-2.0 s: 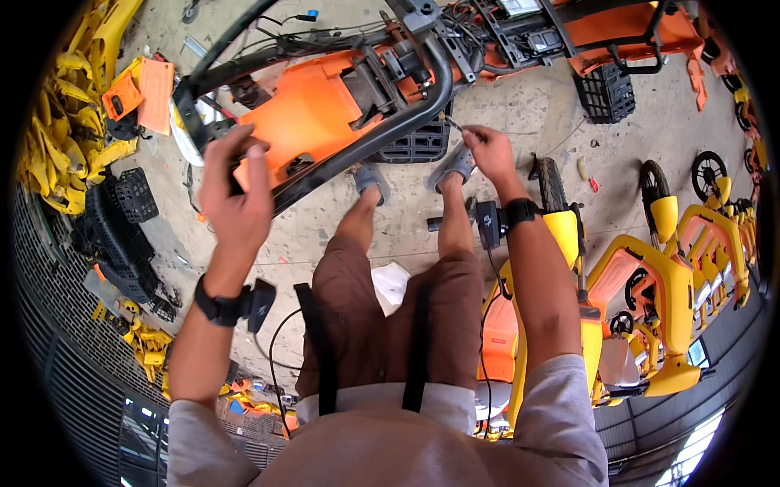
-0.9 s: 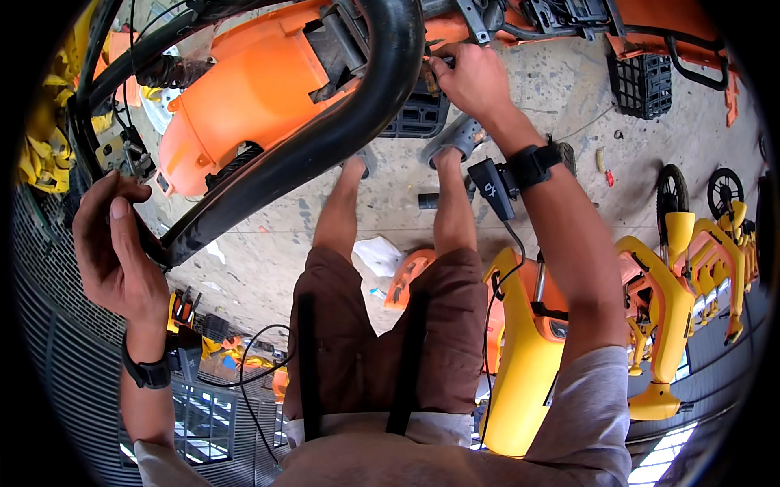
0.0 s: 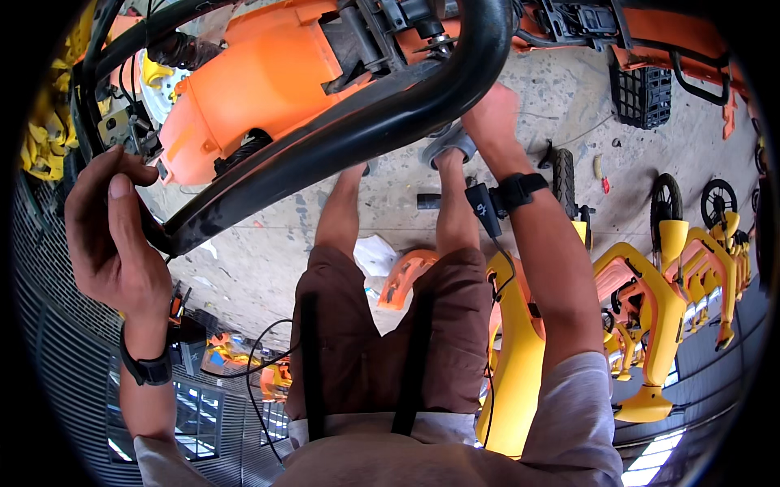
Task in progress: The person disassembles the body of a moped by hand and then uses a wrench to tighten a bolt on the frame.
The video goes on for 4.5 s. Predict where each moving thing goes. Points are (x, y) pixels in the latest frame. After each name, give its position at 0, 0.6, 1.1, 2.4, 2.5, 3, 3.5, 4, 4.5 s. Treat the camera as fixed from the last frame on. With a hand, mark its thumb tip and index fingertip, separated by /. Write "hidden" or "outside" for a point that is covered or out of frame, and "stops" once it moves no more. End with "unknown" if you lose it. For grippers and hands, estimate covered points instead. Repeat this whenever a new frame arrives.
small silver combination wrench: (486, 79) (505, 93) (507, 133) (450, 77) (446, 75) (439, 73) (458, 70) (450, 74) (443, 79)
left hand: (119, 185)/(120, 148) (288, 308)/(287, 288) (447, 76)/(448, 76) (453, 86)/(448, 80) (452, 85)/(448, 80) (447, 89)/(444, 83) (449, 91)/(443, 85) (448, 88)/(443, 86) (444, 92)/(441, 87)
right hand: (463, 75)/(463, 68) (505, 84)/(494, 80) (542, 123)/(501, 123) (447, 71)/(457, 93) (446, 70)/(457, 92) (440, 71)/(447, 96) (463, 71)/(471, 74) (451, 74)/(456, 88) (443, 79)/(451, 111)

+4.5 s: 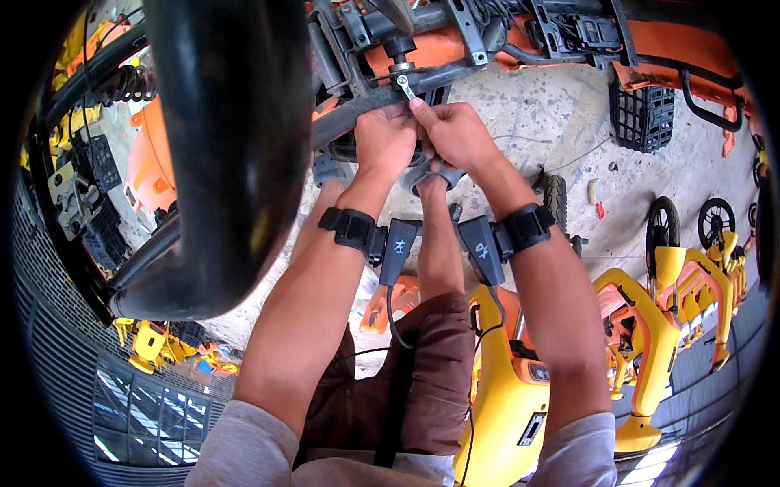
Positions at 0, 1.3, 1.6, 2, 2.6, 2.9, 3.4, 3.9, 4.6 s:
small silver combination wrench: (414, 103) (446, 94) (438, 102) (430, 105) (419, 110) (413, 103) (414, 105) (423, 99) (410, 104)
right hand: (414, 104)/(424, 140) (451, 90)/(441, 87) (437, 99)/(431, 94) (446, 108)/(437, 104) (426, 121)/(428, 117) (422, 115)/(422, 107) (422, 118)/(419, 112) (432, 104)/(430, 98) (421, 118)/(421, 117)

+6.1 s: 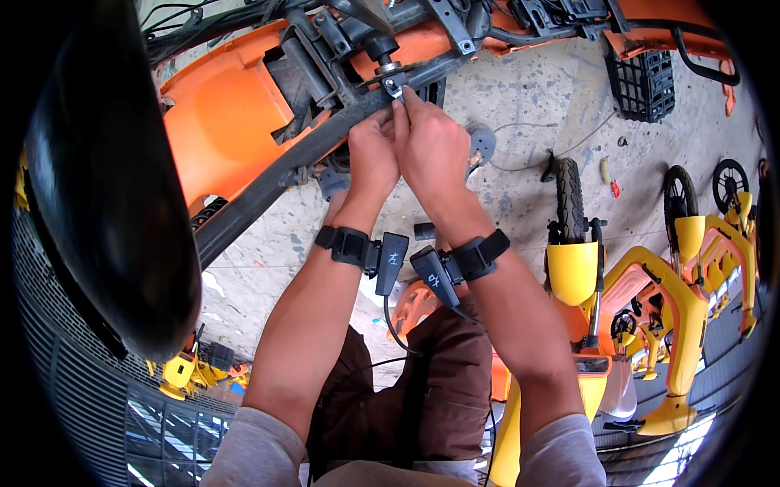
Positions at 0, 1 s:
small silver combination wrench: (396, 95) (501, 233)
left hand: (401, 102)/(410, 115) (305, 273)/(312, 247)
right hand: (402, 107)/(407, 97) (493, 243)/(483, 238)

